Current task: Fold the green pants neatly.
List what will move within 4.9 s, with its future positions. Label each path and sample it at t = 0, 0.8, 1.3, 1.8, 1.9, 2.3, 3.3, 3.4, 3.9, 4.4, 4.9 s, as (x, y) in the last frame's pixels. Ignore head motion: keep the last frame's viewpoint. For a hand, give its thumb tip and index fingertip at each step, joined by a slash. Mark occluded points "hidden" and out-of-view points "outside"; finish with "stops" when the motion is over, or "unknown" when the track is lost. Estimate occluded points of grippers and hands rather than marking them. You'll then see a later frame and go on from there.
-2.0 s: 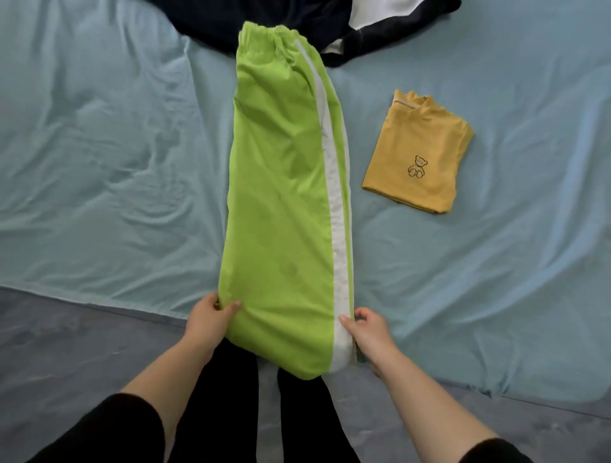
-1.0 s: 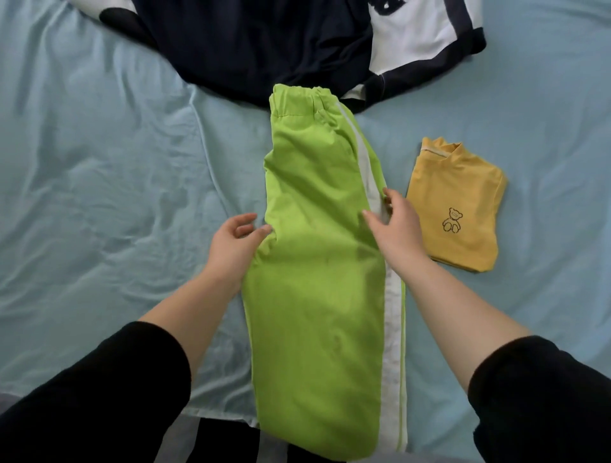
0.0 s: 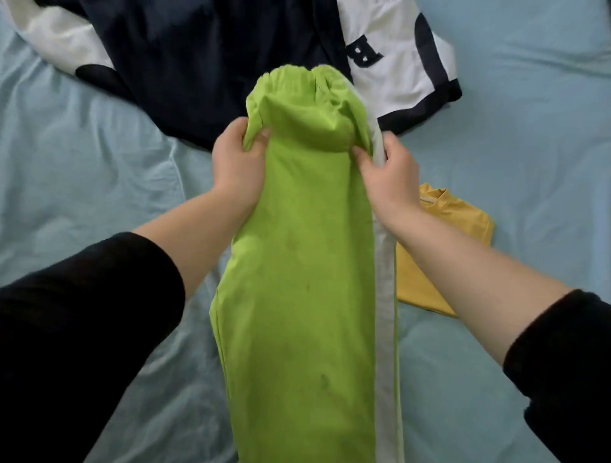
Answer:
green pants with white stripe: (310, 325) (307, 295) (307, 302) (309, 311) (312, 317) (310, 281) (314, 330) (315, 326) (314, 305) (313, 295) (315, 320)
left hand: (264, 126)/(265, 138) (295, 259)/(283, 224) outside/(329, 441) outside/(321, 442) outside/(317, 433) (249, 371)/(274, 384) (314, 393)/(270, 366) (315, 374)/(288, 360) (336, 340)/(301, 303) (344, 334)/(289, 300) (349, 342)/(294, 300)
right hand: (355, 146)/(365, 157) (309, 267)/(316, 233) outside/(365, 444) outside outside/(337, 453) (344, 345)/(354, 344) (353, 374)/(363, 408) (359, 373)/(366, 408) (350, 369)/(338, 338) (343, 204)/(356, 203) (339, 259)/(342, 238)

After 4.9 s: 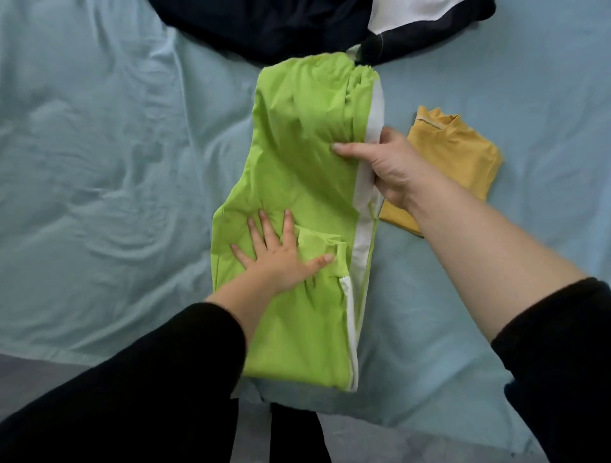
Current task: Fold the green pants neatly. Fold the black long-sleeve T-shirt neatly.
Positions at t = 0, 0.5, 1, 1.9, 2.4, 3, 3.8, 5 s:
green pants with white stripe: (301, 210) (295, 287) (301, 287) (292, 288) (315, 285) (449, 183) stops
black long-sleeve T-shirt: (267, 24) (267, 24) (267, 24) (267, 24) (267, 24) (267, 24) (267, 24) outside
left hand: (333, 245)/(286, 208) (247, 271)/(275, 291) (265, 270)/(252, 229) (262, 323)/(213, 278) (256, 278)/(262, 276) (416, 174)/(400, 143) (263, 160)/(240, 104) (194, 191)/(203, 143)
right hand: (331, 150)/(336, 129) (356, 328)/(328, 283) (353, 301)/(341, 266) (340, 324)/(371, 299) (358, 302)/(361, 307) (485, 204)/(499, 207) (318, 136)/(323, 117) (219, 171)/(221, 205)

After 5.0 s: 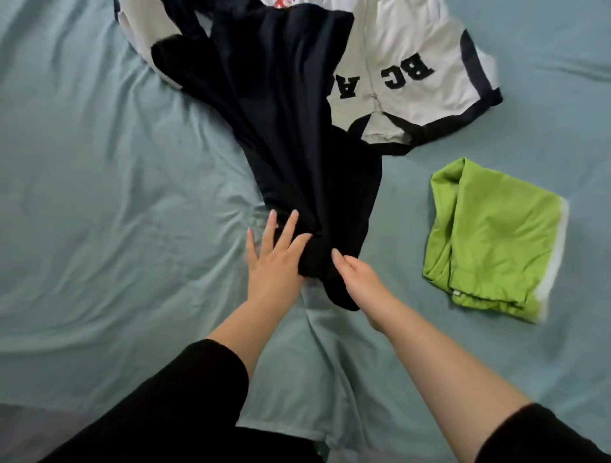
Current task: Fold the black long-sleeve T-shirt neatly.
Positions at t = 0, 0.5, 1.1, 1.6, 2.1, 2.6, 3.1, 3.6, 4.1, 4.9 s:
black long-sleeve T-shirt: (291, 143) (288, 264) (289, 331) (289, 309) (238, 283) (275, 318) (284, 318) (292, 328) (262, 333) (258, 321)
left hand: (299, 263)/(308, 225) (327, 361)/(336, 375) outside/(301, 429) (279, 361)/(288, 350) (210, 406)/(234, 354) (156, 320)/(153, 310) (245, 296)/(220, 247) (287, 268)/(284, 257) (169, 283)/(160, 277) (202, 207)/(175, 226)
right hand: (329, 248)/(326, 273) (357, 416)/(351, 349) outside/(331, 448) (349, 401)/(337, 388) (219, 309)/(250, 312) (427, 361)/(414, 360) (349, 304)/(378, 281) (378, 270)/(371, 275) (418, 298)/(421, 293) (353, 241)/(365, 247)

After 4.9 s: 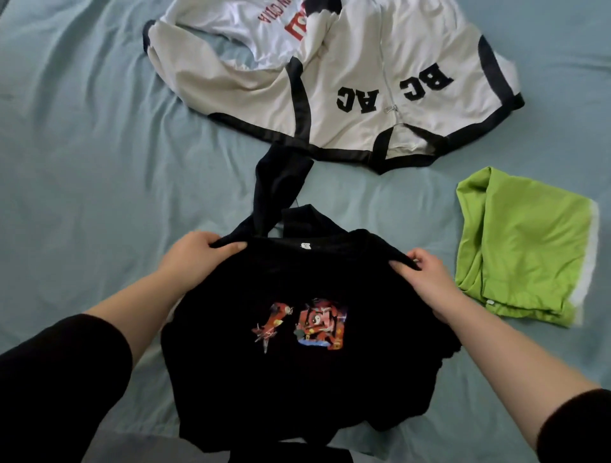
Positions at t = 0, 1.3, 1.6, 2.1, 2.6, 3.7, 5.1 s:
black long-sleeve T-shirt: (301, 344) (304, 266) (303, 261) (309, 284) (307, 283) (323, 314) (319, 303)
left hand: (245, 241)/(219, 261) (227, 324)/(222, 322) (237, 344)/(241, 341) (200, 375)/(196, 363) (199, 404)/(198, 399) outside/(365, 417) (383, 343)/(371, 316)
right hand: (388, 262)/(401, 268) (350, 367)/(379, 356) (336, 386)/(348, 384) (419, 422)/(428, 418) (340, 421)/(338, 413) outside (441, 252)/(435, 270)

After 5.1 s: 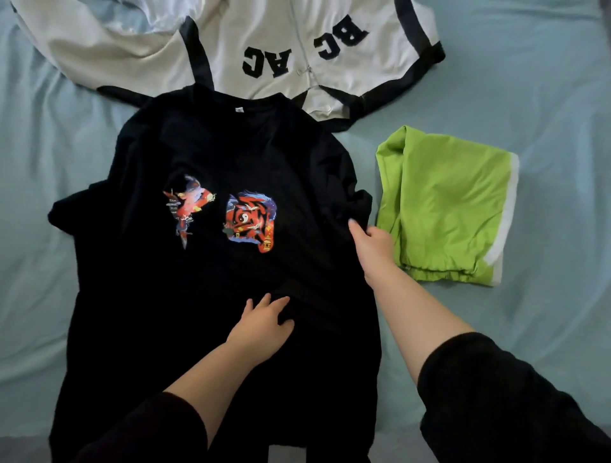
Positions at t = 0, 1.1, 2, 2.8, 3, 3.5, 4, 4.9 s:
black long-sleeve T-shirt: (224, 282) (219, 269) (265, 253) (306, 279) (385, 285) (497, 294) (506, 289) (390, 275)
left hand: (293, 318)/(287, 291) (301, 225)/(306, 205) (495, 177)/(461, 187) outside outside outside outside outside
right hand: (351, 218)/(351, 238) (358, 180)/(367, 182) (487, 164)/(482, 156) outside outside outside outside outside

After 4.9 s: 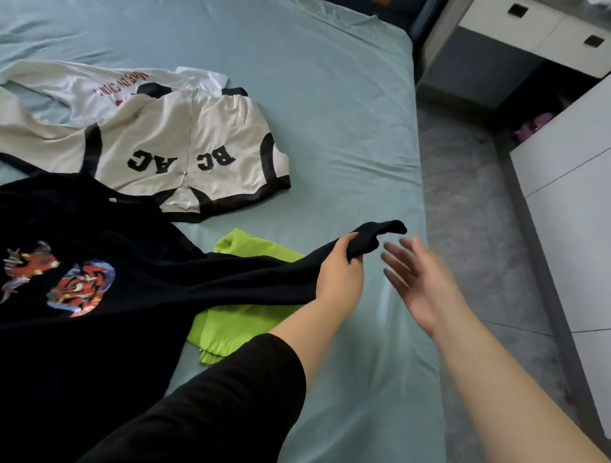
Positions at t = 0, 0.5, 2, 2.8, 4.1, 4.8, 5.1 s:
black long-sleeve T-shirt: (62, 339) outside (33, 334) (72, 325) (43, 310) (38, 332) (19, 341)
left hand: (355, 252)/(360, 233) (116, 244)/(109, 239) outside (210, 260)/(196, 259) (179, 275)/(189, 253) (57, 265)/(46, 235) (49, 267)/(51, 237)
right hand: (410, 238)/(396, 243) (202, 279)/(190, 287) (159, 312)/(163, 307) (173, 317)/(179, 319) (158, 268)/(170, 260) (145, 276)/(177, 258) (48, 265)/(81, 250)

